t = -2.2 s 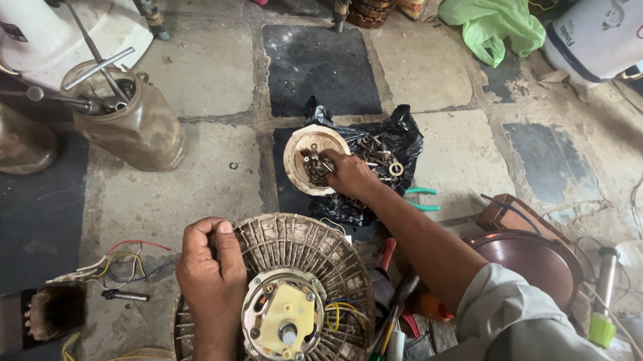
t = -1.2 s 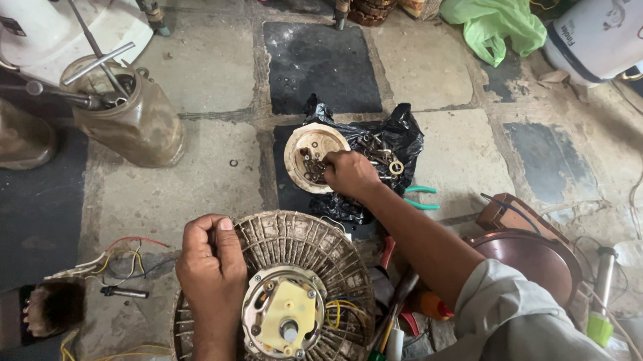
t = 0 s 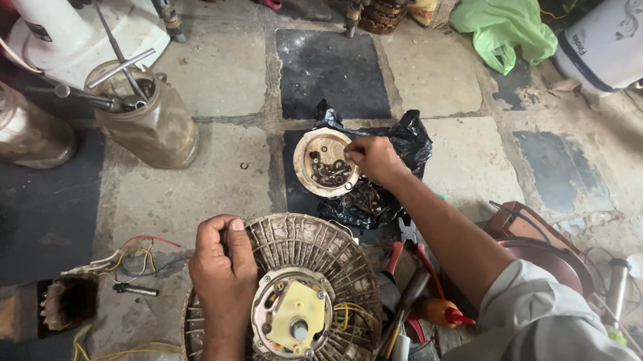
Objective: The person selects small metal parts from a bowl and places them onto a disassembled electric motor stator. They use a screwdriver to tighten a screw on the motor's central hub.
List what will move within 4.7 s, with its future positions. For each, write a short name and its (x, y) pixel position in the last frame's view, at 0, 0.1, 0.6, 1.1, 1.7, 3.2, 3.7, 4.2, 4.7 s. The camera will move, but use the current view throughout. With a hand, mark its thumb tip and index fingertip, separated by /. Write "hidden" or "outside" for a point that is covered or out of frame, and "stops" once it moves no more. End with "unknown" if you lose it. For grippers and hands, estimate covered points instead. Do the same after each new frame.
pale yellow plastic gearbox: (297, 317) (297, 317) (297, 317) (297, 317) (297, 317) (297, 317) (316, 316) stops
small metal screw: (347, 157) (346, 158) (358, 150) (368, 160) (380, 188) (370, 267) (343, 314) (349, 304) (345, 310)
left hand: (237, 223)/(234, 223) (237, 222)/(235, 224) (235, 222)/(233, 224) (235, 225)/(232, 227) (239, 214)/(232, 212) outside/(268, 341) (337, 353)/(286, 307) (333, 344)/(284, 308) (336, 347)/(288, 312)
right hand: (347, 156)/(348, 150) (347, 154)/(350, 151) (364, 153)/(362, 147) (383, 160)/(372, 159) (392, 190)/(385, 189) (377, 284)/(370, 263) (350, 326)/(347, 303) (357, 319)/(355, 299) (350, 326)/(349, 302)

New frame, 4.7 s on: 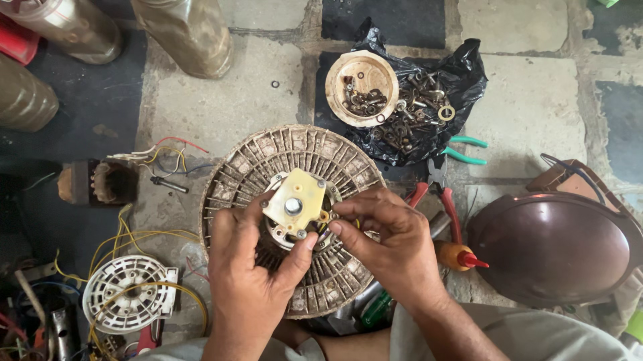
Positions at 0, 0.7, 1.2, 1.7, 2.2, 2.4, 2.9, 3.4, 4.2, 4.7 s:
pale yellow plastic gearbox: (296, 201) (292, 199) (295, 201) (297, 204) (298, 206) (296, 204) (272, 202) (283, 204) (294, 206) (295, 207)
left hand: (312, 237)/(270, 194) (310, 236)/(265, 198) (313, 237)/(266, 199) (314, 238)/(272, 194) (312, 241)/(269, 197) (312, 239)/(267, 195) (292, 235)/(255, 203) (303, 237)/(257, 195) (310, 236)/(267, 196) (308, 235)/(267, 196)
right hand: (335, 229)/(338, 210) (330, 229)/(333, 205) (332, 231)/(333, 202) (357, 228)/(342, 193) (356, 228)/(343, 196) (348, 226)/(340, 195) (329, 223)/(331, 206) (344, 227)/(336, 195) (339, 228)/(327, 205) (326, 229)/(326, 204)

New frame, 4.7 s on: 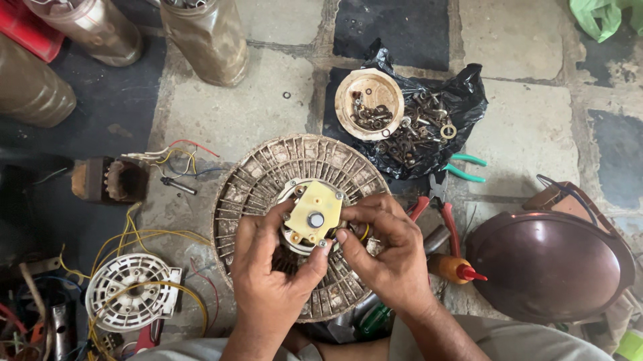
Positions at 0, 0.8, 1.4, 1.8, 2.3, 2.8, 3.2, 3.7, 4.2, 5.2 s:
right hand: (340, 237)/(342, 213) (342, 232)/(344, 212) (346, 232)/(346, 214) (342, 233)/(344, 215) (342, 233)/(342, 217) (355, 230)/(346, 209) (352, 230)/(345, 209) (354, 229)/(348, 208) stops

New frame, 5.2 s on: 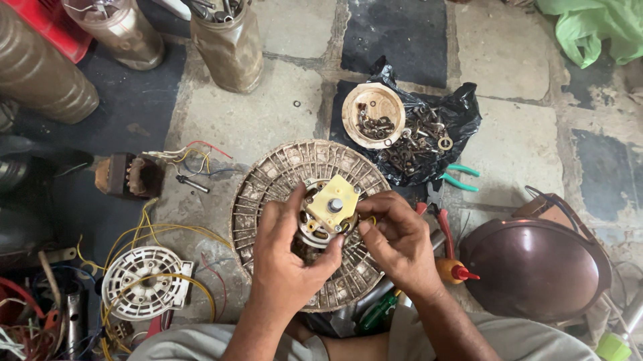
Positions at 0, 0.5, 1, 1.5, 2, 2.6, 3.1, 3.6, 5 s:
pale yellow plastic gearbox: (333, 203) (338, 197) (338, 197) (338, 197) (338, 197) (337, 191) stops
green-handled screwdriver: (379, 310) (379, 310) (379, 310) (379, 310) (379, 310) (379, 310) (379, 310) (379, 310) (470, 275)
small metal screw: hidden hidden (379, 353) (378, 350) (380, 227) (350, 213) (349, 210) hidden hidden
handful of small screws and washers: hidden (318, 281) (365, 326) (363, 331) hidden hidden hidden hidden hidden
left hand: (334, 238)/(303, 187) (303, 275)/(319, 250) (344, 319)/(370, 283) (325, 325)/(370, 289) (325, 247)/(303, 215) (336, 233)/(296, 183) (332, 232)/(295, 184) (296, 233)/(278, 192) (308, 239)/(294, 198)
right hand: (364, 226)/(360, 209) (403, 277)/(407, 258) outside/(389, 345) outside/(388, 342) (384, 235)/(388, 227) (359, 221)/(356, 211) (356, 214)/(361, 204) (407, 221)/(409, 216) (461, 291)/(483, 252)

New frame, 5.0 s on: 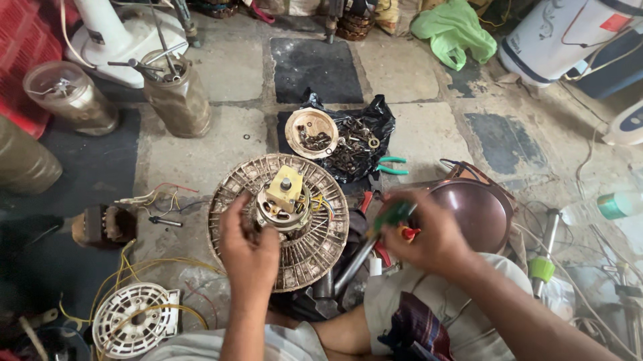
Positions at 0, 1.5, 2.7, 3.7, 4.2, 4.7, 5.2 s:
green-handled screwdriver: (388, 220) (314, 157) (311, 158) (296, 157) stops
left hand: (264, 228)/(246, 198) (286, 218)/(258, 193) stops
right hand: (384, 232)/(388, 197) (326, 165)/(321, 109) (325, 172)/(331, 114) (308, 159)/(308, 109) (304, 164)/(302, 117) (308, 157)/(306, 111) (309, 158)/(308, 111)

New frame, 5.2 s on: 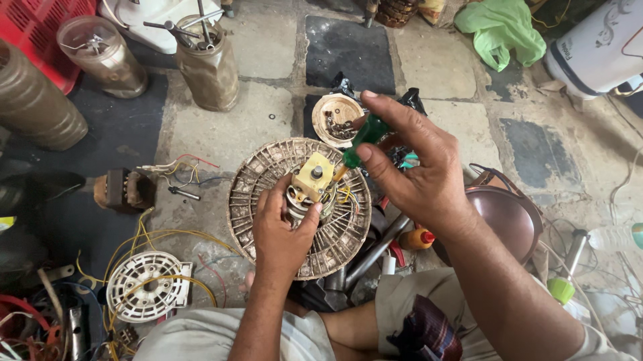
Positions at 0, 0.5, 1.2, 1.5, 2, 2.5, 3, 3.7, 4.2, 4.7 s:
green-handled screwdriver: (361, 146) (374, 144) (395, 248) (400, 252) (429, 286) (429, 286) (429, 286) (429, 286) hidden hidden
handful of small screws and washers: hidden hidden hidden hidden hidden (371, 270) (401, 285) hidden hidden hidden
left hand: (316, 207)/(291, 176) (290, 203)/(277, 177) (226, 201)/(226, 192) (226, 209)/(228, 199) (304, 246)/(321, 259) (357, 262)/(367, 244) (335, 267)/(413, 249) (368, 271)/(371, 272) (410, 203)/(418, 195) (393, 208)/(393, 215)
right hand: (359, 149)/(367, 98) (376, 143)/(392, 96) (383, 291)/(370, 280) (374, 309)/(357, 288) (408, 272)/(404, 255) (413, 297)/(415, 277) (426, 298)/(430, 279) (423, 275)/(420, 265) (418, 190)/(409, 199) (403, 163)/(405, 163)

